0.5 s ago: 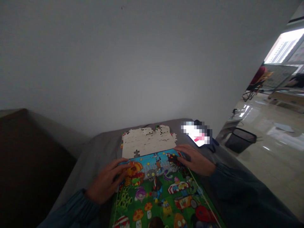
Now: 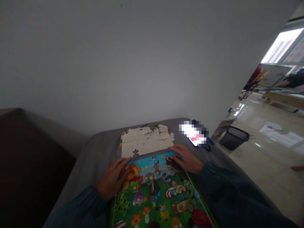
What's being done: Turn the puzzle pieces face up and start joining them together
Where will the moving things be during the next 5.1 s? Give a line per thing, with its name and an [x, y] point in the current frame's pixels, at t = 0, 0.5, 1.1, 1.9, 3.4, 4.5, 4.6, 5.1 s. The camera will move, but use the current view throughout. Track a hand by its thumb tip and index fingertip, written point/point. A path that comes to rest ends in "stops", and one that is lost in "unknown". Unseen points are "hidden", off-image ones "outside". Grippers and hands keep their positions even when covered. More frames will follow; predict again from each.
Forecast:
cartoon-printed puzzle board: [157, 196] [156, 190] stops
left hand: [128, 169]/[131, 159] [127, 141]/[128, 137] [138, 144]/[135, 134] [141, 150]/[139, 137] [135, 139]/[139, 137] [142, 150]/[141, 139] [141, 149]/[141, 139] [136, 137]/[137, 131]
right hand: [174, 156]/[167, 148] [167, 130]/[164, 125] [160, 136]/[157, 126] [154, 148]/[152, 132] [158, 133]/[154, 129] [153, 141]/[151, 135] [154, 138]/[152, 132] [155, 135]/[153, 134]

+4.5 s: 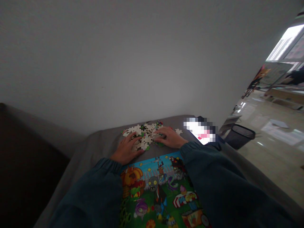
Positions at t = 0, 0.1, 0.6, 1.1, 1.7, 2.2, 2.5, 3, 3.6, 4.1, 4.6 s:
left hand: [143, 151]/[142, 138] [142, 149]/[142, 138] [136, 136]/[138, 129] [139, 140]/[140, 132] [138, 143]/[140, 134] [145, 147]/[146, 141] [146, 148]/[146, 146] [136, 138]/[138, 134] [136, 140]/[139, 136] [143, 156]/[142, 138] [141, 146]/[142, 137]
right hand: [155, 140]/[153, 133] [157, 137]/[154, 130] [158, 134]/[156, 132] [158, 133]/[157, 133] [159, 132]/[162, 137] [152, 142]/[152, 142] [151, 144]/[151, 143] [165, 127]/[163, 125] [167, 127]/[166, 125] [167, 149]/[161, 132] [163, 132]/[160, 128]

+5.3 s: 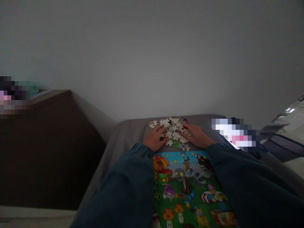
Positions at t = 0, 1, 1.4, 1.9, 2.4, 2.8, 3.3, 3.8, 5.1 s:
left hand: [168, 138]/[167, 128] [166, 137]/[165, 130] [164, 135]/[163, 128] [164, 135]/[161, 123] [163, 135]/[162, 127] [163, 134]/[159, 126] [162, 134]/[160, 127] [173, 131]/[174, 126] [167, 137]/[165, 128]
right hand: [183, 134]/[181, 124] [185, 131]/[182, 124] [171, 125]/[173, 113] [165, 126]/[164, 122] [173, 123]/[176, 116] [177, 119]/[178, 114] [177, 117]/[176, 118] [178, 128]/[178, 128] [185, 139]/[186, 130]

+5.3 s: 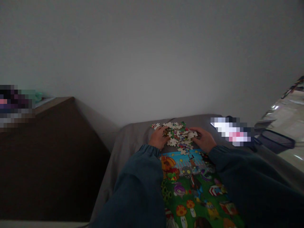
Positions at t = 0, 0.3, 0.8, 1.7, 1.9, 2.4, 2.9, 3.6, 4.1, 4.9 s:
pile of jigsaw puzzle pieces: [179, 136] [180, 136] [178, 133] [176, 135] [175, 135] [172, 132] [173, 132] [176, 131] stops
left hand: [170, 134]/[168, 128] [168, 130]/[168, 125] [178, 146]/[173, 130] [164, 129]/[163, 125] [165, 130]/[164, 126] [163, 148]/[167, 132] [167, 137]/[166, 123] [170, 131]/[171, 128] [177, 140]/[174, 128] [171, 136]/[165, 126]
right hand: [193, 137]/[188, 130] [194, 131]/[192, 126] [184, 141]/[187, 128] [189, 134]/[187, 127] [191, 132]/[189, 126] [183, 145]/[179, 135] [182, 147]/[179, 134] [189, 132]/[186, 128] [185, 135]/[189, 125] [186, 135]/[188, 124]

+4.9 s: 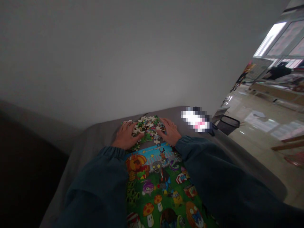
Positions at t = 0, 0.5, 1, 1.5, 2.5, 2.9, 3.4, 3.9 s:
pile of jigsaw puzzle pieces: [148, 129] [146, 130] [148, 129] [146, 130] [145, 127] [147, 129] [147, 131] [142, 132]
left hand: [143, 135]/[137, 124] [132, 131]/[134, 124] [141, 136]/[140, 129] [135, 124]/[135, 126] [151, 135]/[152, 136] [141, 132]/[139, 125] [141, 136]/[139, 128] [139, 135]/[138, 128]
right hand: [158, 131]/[160, 119] [162, 127]/[159, 124] [161, 129]/[158, 124] [161, 130]/[157, 126] [155, 136]/[154, 135] [155, 135]/[153, 130] [148, 130]/[155, 118] [145, 132]/[145, 123]

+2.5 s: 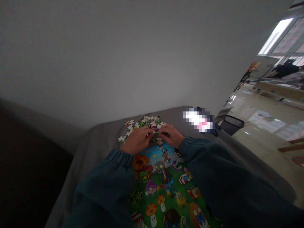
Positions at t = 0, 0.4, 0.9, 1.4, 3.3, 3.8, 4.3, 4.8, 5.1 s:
left hand: [153, 135]/[154, 136] [144, 132]/[142, 125] [143, 136]/[141, 128] [142, 135]/[140, 128] unknown
right hand: [157, 136]/[156, 135] [157, 135]/[155, 130] [150, 130]/[157, 118] [148, 132]/[147, 123] [153, 119]/[151, 116] [148, 131]/[147, 123] [156, 125]/[156, 120] [153, 133]/[153, 124] [157, 125]/[157, 119]

